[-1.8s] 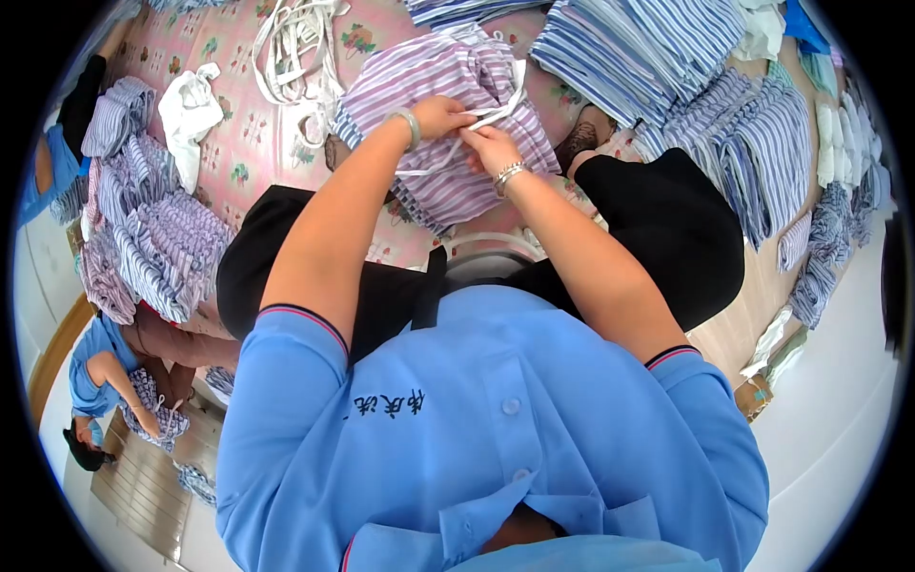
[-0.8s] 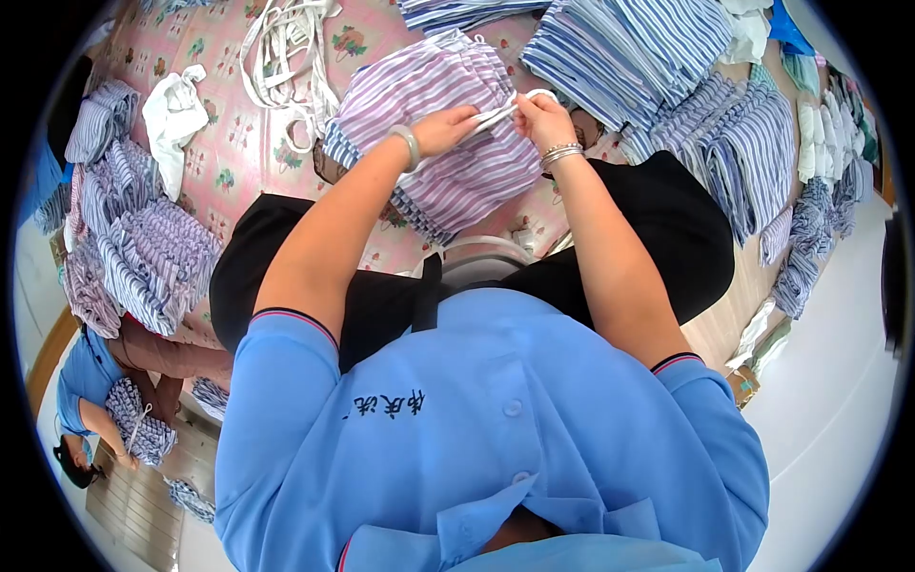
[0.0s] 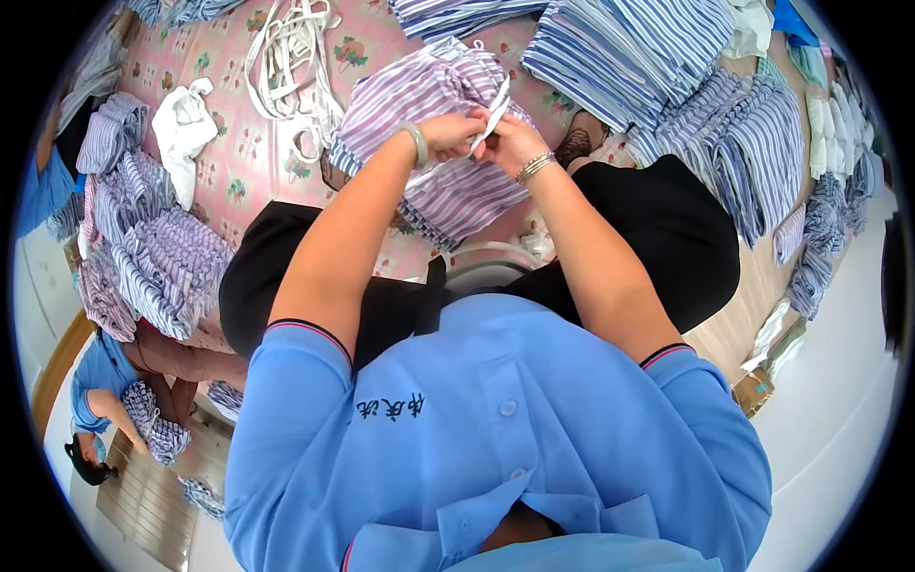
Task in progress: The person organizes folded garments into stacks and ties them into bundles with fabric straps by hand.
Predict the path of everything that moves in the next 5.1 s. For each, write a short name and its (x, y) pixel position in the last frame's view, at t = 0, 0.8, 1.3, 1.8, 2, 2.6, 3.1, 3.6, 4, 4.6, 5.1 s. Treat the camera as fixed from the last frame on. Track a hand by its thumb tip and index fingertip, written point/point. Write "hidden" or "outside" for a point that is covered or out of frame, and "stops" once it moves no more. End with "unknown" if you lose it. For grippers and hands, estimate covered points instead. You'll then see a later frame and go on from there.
white fabric strap: (489, 122) (475, 132) (499, 102) (455, 164) (454, 156) (457, 171) (451, 176) (444, 160) (463, 161) (436, 179) (416, 157)
left hand: (490, 122)/(475, 146) (439, 155)/(433, 157) (483, 133)/(478, 139) (454, 198)/(435, 213) (426, 187)/(414, 186) (439, 208)/(432, 218) (444, 197)/(424, 217) (433, 171)/(432, 185) (442, 169)/(442, 182) (422, 194)/(432, 199) (447, 190)/(456, 177)
right hand: (488, 109)/(479, 112) (530, 77)/(525, 80) (527, 72)/(516, 75) (481, 79)/(478, 81) (489, 84)/(479, 90) (476, 94)/(469, 102) (461, 100)/(454, 108) (488, 109)/(475, 114) (512, 127)/(497, 129) (476, 112)/(467, 120) (421, 176)/(422, 183)

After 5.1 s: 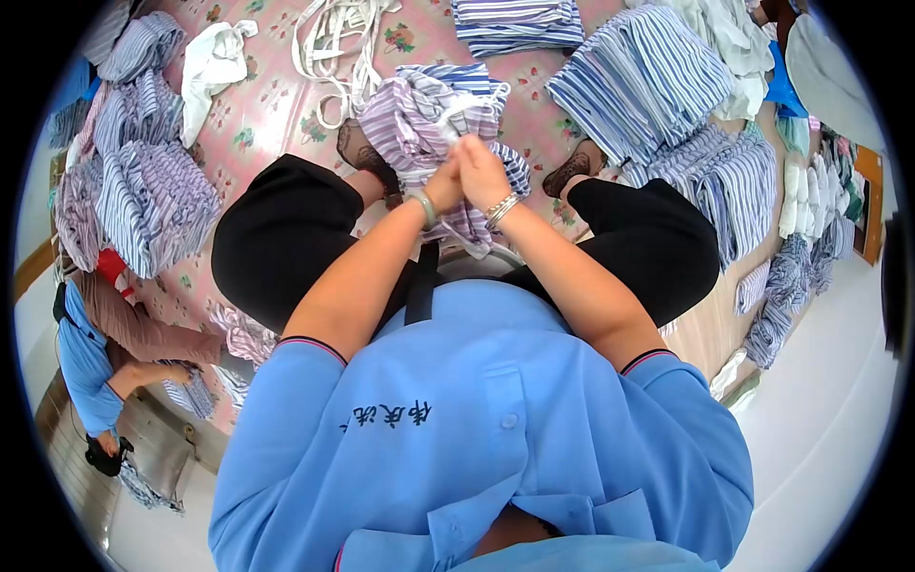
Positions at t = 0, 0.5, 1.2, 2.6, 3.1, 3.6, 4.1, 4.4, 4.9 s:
bundle of purple and blue striped garments: (436, 143) (436, 143) (436, 143) (436, 143) (436, 143) (463, 145) (757, 163) hidden hidden
white fabric strap: (455, 132) (447, 147) (459, 152) (485, 159) (473, 162) (473, 162) (473, 162) (473, 162) hidden
left hand: (472, 170)/(481, 161) (472, 159)/(478, 173) (481, 176)/(480, 182) (473, 166)/(462, 168) (384, 145)/(389, 156) (407, 136)/(432, 148) (490, 121)/(558, 106) (832, 454)/(872, 300) (723, 413)/(750, 390)
right hand: (463, 143)/(461, 151) (483, 161)/(470, 157) (487, 177)/(481, 171) (516, 162)/(515, 163) (540, 153)/(544, 149) (499, 123)/(491, 135) (633, 277)/(768, 137) (566, 552)/outside (859, 343)/(865, 334)

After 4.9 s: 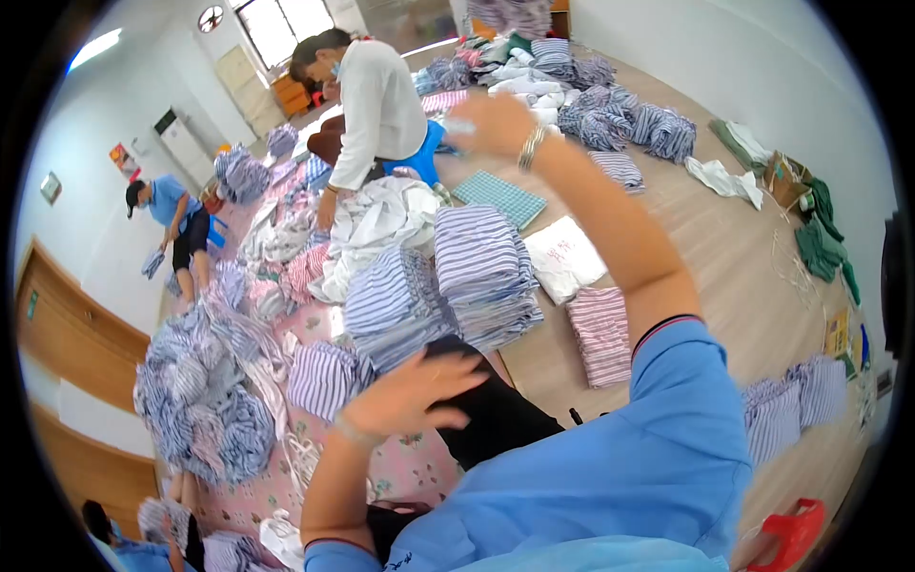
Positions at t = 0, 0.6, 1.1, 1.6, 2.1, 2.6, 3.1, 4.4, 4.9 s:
small stack of blue striped garments: (383, 290) (383, 290) (383, 290) (383, 290) (383, 290) (383, 290) (384, 299) outside outside
left hand: (454, 407)/(462, 362) (319, 499)/(300, 476) (305, 512)/(311, 514) (337, 486)/(344, 488) (293, 413)/(296, 411) (315, 426)/(314, 409) (323, 441)/(322, 423) outside outside
right hand: (456, 148)/(458, 131) (371, 385)/(365, 371) (360, 431)/(355, 427) (341, 397)/(337, 391) (329, 383)/(330, 379) (330, 319)/(337, 298) (353, 317)/(350, 305) (310, 437)/(306, 437) (335, 422)/(333, 418)

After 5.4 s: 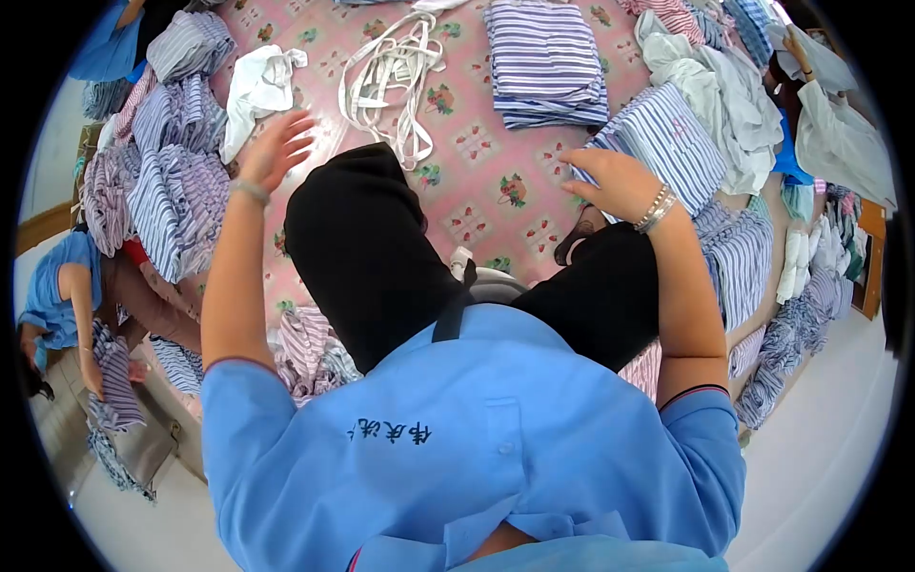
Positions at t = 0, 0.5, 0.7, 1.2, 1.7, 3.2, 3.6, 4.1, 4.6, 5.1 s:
white fabric strap: hidden hidden (405, 123) (333, 14) hidden (509, 164) (482, 154) (473, 137) stops
left hand: (288, 116)/(305, 115) (400, 108)/(399, 105) (408, 119)/(404, 109) outside (600, 185)/(633, 177) (263, 114)/(260, 125) (275, 133)/(273, 133) (354, 92)/(351, 79) (610, 120)/(601, 119) (640, 126)/(633, 121)
right hand: (573, 184)/(569, 159) (569, 160)/(558, 131) (571, 155)/(565, 131) (578, 146)/(569, 120) (531, 142)/(525, 106) (707, 203)/(707, 207) (650, 191)/(655, 189) (650, 148)/(658, 134) (649, 104)/(662, 96) (667, 100)/(670, 102)

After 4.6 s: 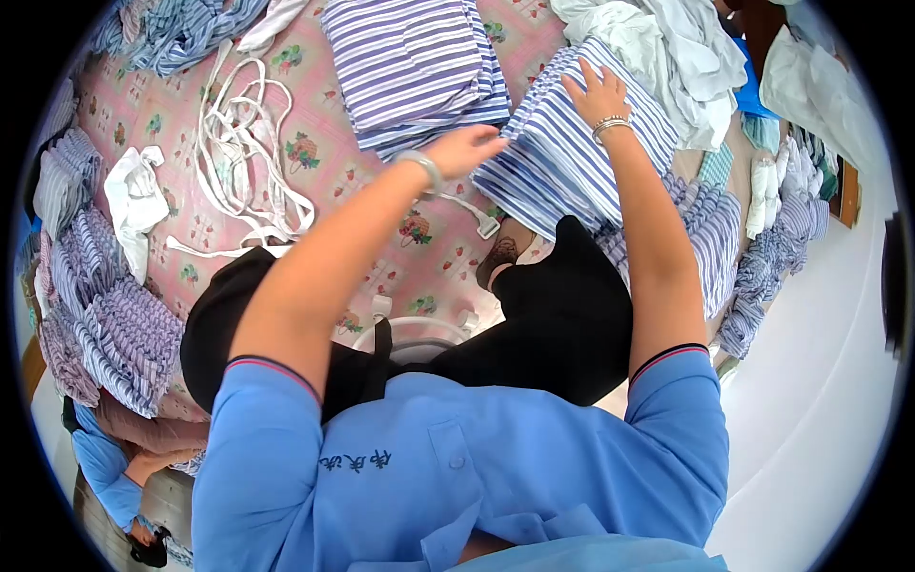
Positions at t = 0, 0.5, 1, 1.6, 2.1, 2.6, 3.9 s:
stack of blue striped garments with red print: (600, 122) (596, 128) (620, 134) (619, 132) (615, 129) (622, 125) (364, 288)
left hand: (502, 142)/(494, 133) (551, 129)/(541, 118) (566, 129)/(568, 117) (546, 131)/(536, 121) (539, 127)/(533, 120) (560, 137)/(543, 131) (243, 317)/(260, 299)
right hand: (562, 87)/(581, 67) (588, 78)/(594, 73) (593, 98)/(581, 82) (588, 110)/(595, 111) (586, 121)/(573, 115) (623, 118)/(613, 111) (464, 141)/(395, 152)

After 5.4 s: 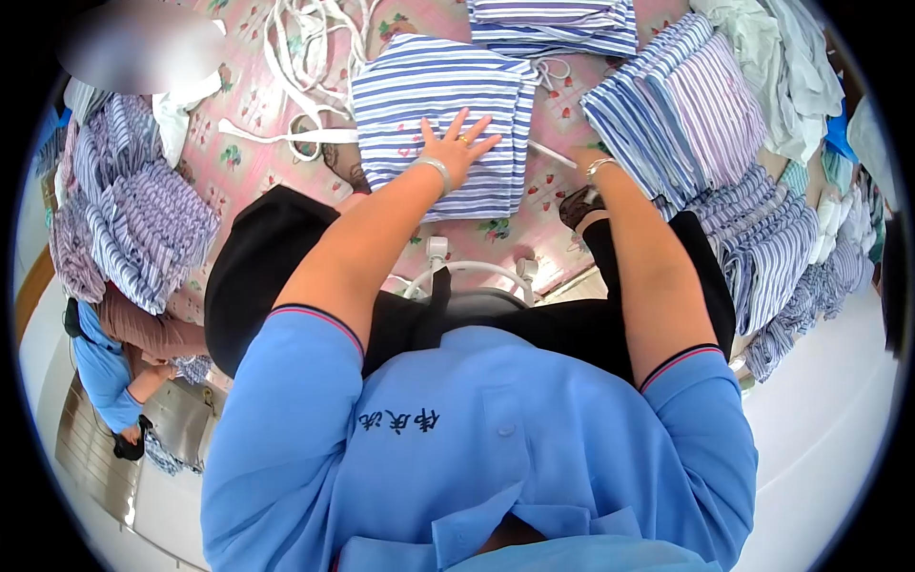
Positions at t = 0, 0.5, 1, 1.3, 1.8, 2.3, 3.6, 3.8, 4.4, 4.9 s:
folded pink striped garment: (712, 109) (712, 109) (731, 99) (729, 93) (701, 91) (711, 95) (708, 92) (726, 93) (726, 108) (614, 115)
left hand: (464, 170)/(498, 136) (475, 174)/(502, 139) (503, 157)/(501, 135) (512, 155)/(502, 134) (615, 100)/(601, 94) (671, 68)/(653, 50) (699, 60)/(686, 38) (709, 71)/(711, 41) (761, 127)/(764, 74) (568, 102)/(551, 5)
right hand: (578, 163)/(574, 156) (604, 105)/(606, 106) (693, 65)/(707, 59) (686, 60)/(687, 51) (709, 71)/(718, 63) (733, 115)/(750, 111) (734, 127)/(754, 133) (755, 108)/(779, 111) (774, 110)/(756, 99) (751, 101)/(695, 65)

